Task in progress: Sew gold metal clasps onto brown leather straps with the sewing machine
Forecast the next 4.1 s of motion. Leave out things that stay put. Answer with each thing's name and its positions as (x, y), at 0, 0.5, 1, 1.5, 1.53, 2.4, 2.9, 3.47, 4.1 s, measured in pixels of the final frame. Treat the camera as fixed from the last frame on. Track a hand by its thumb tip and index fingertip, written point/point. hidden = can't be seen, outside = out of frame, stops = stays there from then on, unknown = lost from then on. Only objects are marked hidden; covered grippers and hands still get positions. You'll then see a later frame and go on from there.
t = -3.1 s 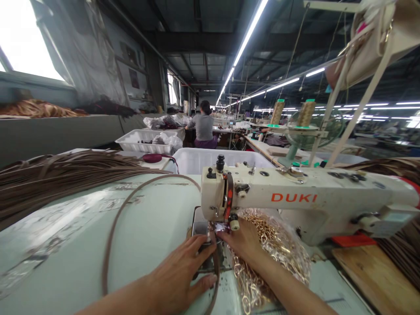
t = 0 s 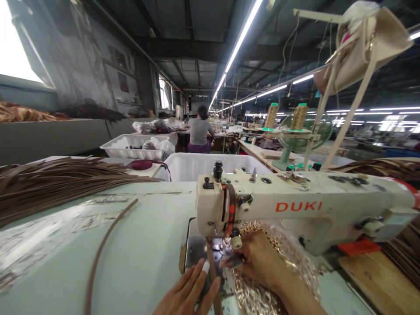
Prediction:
left hand: (202, 306)/(223, 282) (205, 308)/(220, 280) (208, 301)/(219, 281) (196, 311)/(220, 280) (196, 311)/(220, 281) (193, 314)/(221, 281) (194, 313)/(220, 280) (199, 306)/(219, 280) (199, 309)/(218, 281)
right hand: (224, 259)/(239, 265) (224, 261)/(238, 262) (233, 251)/(233, 260) (227, 256)/(238, 258) (226, 256)/(238, 258) (234, 253)/(236, 258) (231, 255)/(235, 260) stops

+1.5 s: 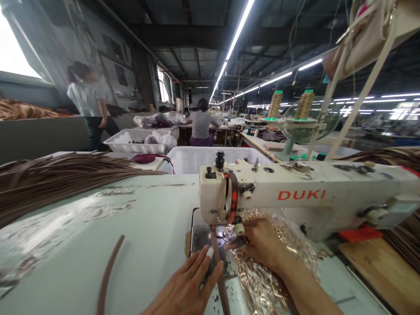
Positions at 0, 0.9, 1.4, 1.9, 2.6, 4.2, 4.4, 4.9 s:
brown leather strap with gold clasp: (217, 262) (218, 263) (217, 262) (217, 260) (216, 259) (215, 248) (214, 246) (214, 236)
left hand: (202, 292)/(223, 265) (199, 294)/(224, 266) (199, 294)/(223, 265) (205, 288)/(222, 265) (205, 290)/(222, 266) outside/(212, 274) (200, 290)/(203, 287) (214, 255)/(217, 216)

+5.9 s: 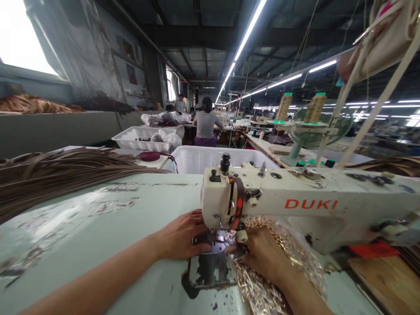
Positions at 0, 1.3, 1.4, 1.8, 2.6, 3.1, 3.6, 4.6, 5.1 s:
brown leather strap with gold clasp: hidden hidden (207, 276) (219, 280) (218, 281) (219, 277) (217, 265) (219, 277) (218, 268)

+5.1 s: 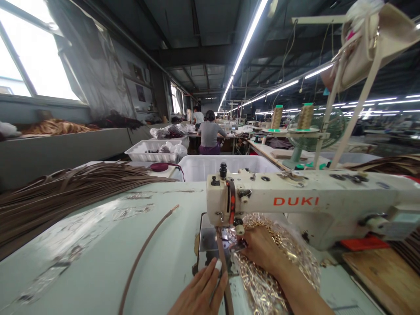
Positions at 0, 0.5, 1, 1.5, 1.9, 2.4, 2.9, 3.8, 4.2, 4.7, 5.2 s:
brown leather strap with gold clasp: (223, 262) (223, 261) (223, 266) (223, 264) (222, 261) (222, 261) (223, 269) (225, 280) (225, 276) (223, 270) (221, 253)
left hand: (205, 298)/(227, 278) (213, 303)/(228, 281) (207, 304)/(230, 279) (210, 303)/(232, 279) (215, 304)/(236, 278) (216, 306)/(235, 279) (212, 305)/(231, 280) outside/(228, 279) outside/(233, 289) (225, 295)/(231, 289) (220, 254)/(224, 261)

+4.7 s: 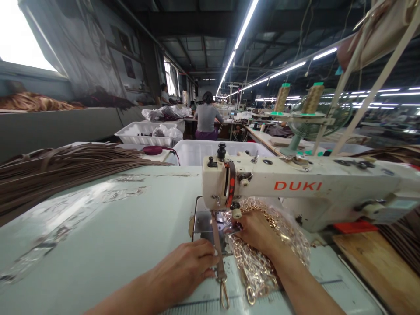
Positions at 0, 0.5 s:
brown leather strap with gold clasp: (218, 249) (215, 234)
left hand: (219, 272)/(225, 267) (215, 235)/(218, 241)

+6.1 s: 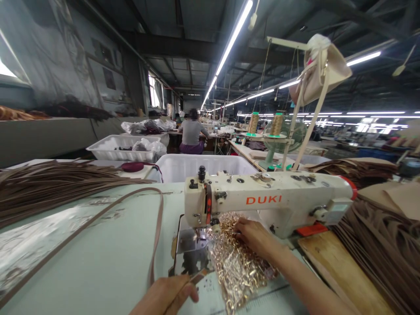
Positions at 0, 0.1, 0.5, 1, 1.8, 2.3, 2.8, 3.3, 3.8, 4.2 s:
dark thread snips: hidden hidden hidden (238, 279) (224, 295) (227, 289) (227, 297) (215, 308) (221, 304) (201, 249)
brown leather strap: hidden hidden (109, 208) (79, 224) (60, 233) (47, 239) (54, 237) (59, 234) (69, 231) (91, 214)
gold metal clasp: hidden hidden hidden (214, 272) (200, 286) (196, 295) (202, 294) (199, 298) (203, 294) hidden
right hand: (240, 233)/(237, 236) (240, 231)/(236, 233) (240, 229)/(241, 237) (218, 277)/(217, 294) (208, 291)/(197, 292) (206, 293)/(200, 305) (202, 301)/(198, 287) (198, 303)/(195, 304) (198, 292)/(200, 301) (203, 255)/(202, 253)

